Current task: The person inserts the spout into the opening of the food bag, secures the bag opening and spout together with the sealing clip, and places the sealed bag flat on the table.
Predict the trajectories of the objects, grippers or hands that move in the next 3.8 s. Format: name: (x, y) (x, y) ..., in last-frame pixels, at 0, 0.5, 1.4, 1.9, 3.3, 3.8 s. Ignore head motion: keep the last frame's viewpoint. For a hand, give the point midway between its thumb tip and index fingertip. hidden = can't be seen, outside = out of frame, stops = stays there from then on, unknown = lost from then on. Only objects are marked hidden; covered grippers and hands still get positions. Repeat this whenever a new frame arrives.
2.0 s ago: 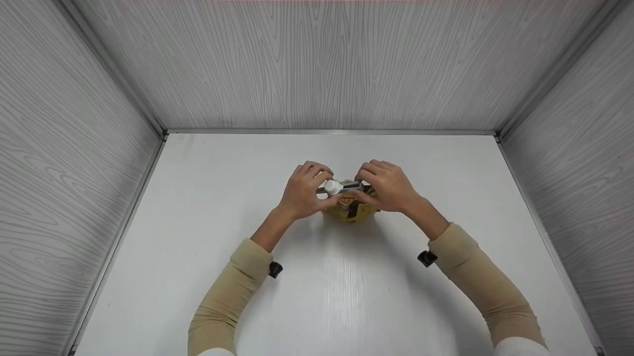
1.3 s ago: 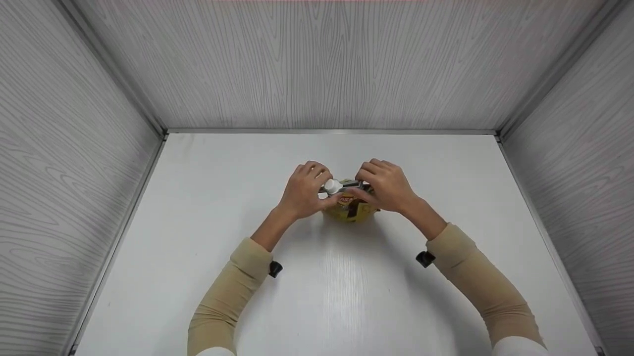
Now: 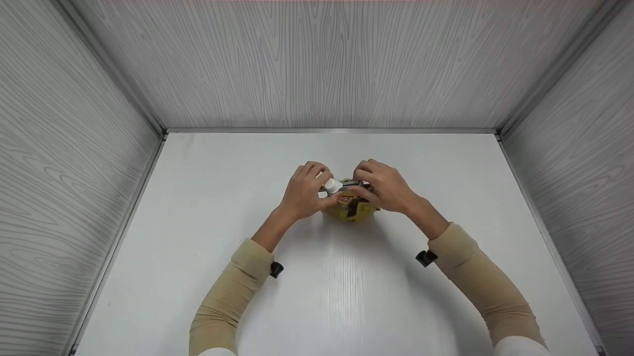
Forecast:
right hand: (348, 183) (347, 183) (348, 183) (348, 184) (362, 187) (369, 187)

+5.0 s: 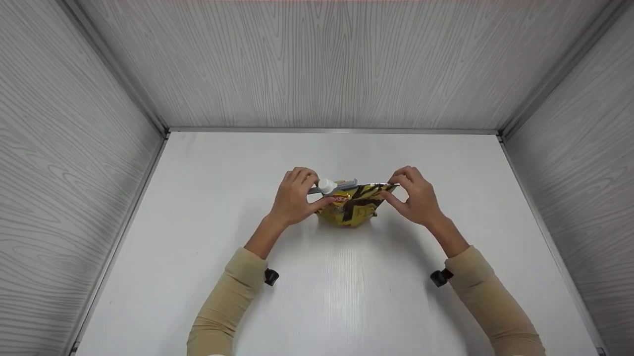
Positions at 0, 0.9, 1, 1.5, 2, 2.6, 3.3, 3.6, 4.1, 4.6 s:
yellow and black chip bag: (350, 204) (350, 203) (350, 202) (350, 204) (348, 207) (347, 213) (345, 217) (346, 216) stops
left hand: (322, 187) (319, 186) (319, 186) (318, 186) (316, 189) (315, 193) (313, 197) (314, 194) (314, 190) (314, 188)

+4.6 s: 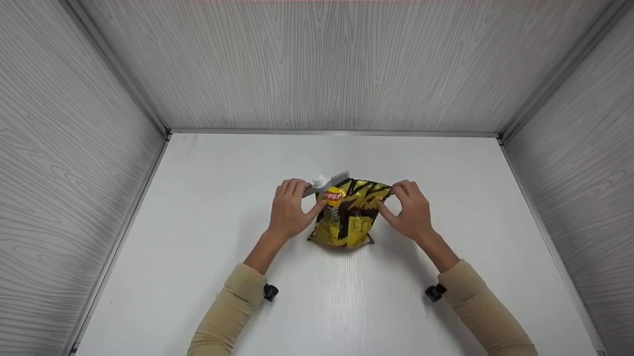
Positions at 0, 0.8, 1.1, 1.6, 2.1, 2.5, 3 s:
gray sealing clip with white spout: (324, 183) (325, 178) (324, 175) (324, 173) stops
right hand: (380, 194) (376, 193) (374, 194) (371, 194) (369, 195) stops

